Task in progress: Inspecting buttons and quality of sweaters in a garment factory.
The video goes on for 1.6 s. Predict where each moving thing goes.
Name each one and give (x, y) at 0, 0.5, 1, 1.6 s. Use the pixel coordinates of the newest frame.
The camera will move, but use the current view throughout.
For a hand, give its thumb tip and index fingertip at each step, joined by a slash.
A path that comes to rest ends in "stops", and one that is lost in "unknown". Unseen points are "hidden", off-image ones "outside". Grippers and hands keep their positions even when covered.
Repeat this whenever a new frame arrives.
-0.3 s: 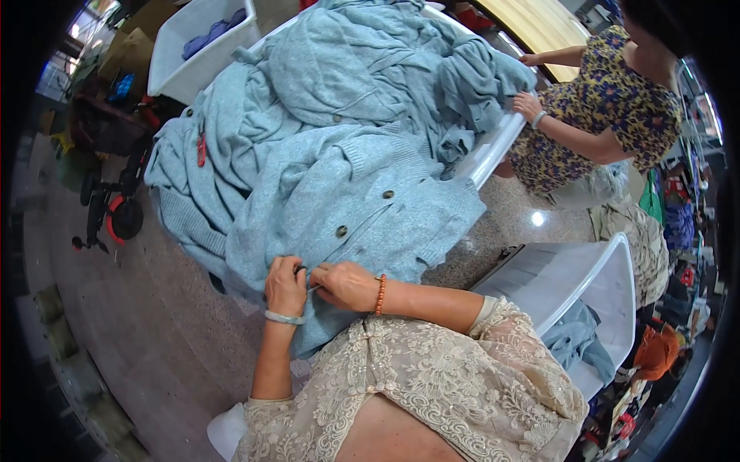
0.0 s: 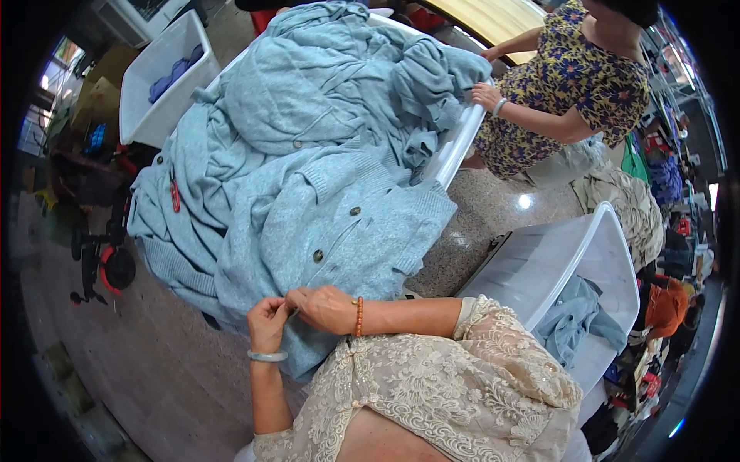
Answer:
light blue buttoned cardigan: (324, 240) (327, 239) (324, 243) (339, 229)
left hand: (286, 303)/(287, 301) (289, 312)/(291, 304) (293, 309)/(295, 304) (322, 259)/(321, 251)
right hand: (302, 314)/(297, 304) (309, 310)/(302, 301) (315, 310)/(314, 304) (338, 274)/(336, 269)

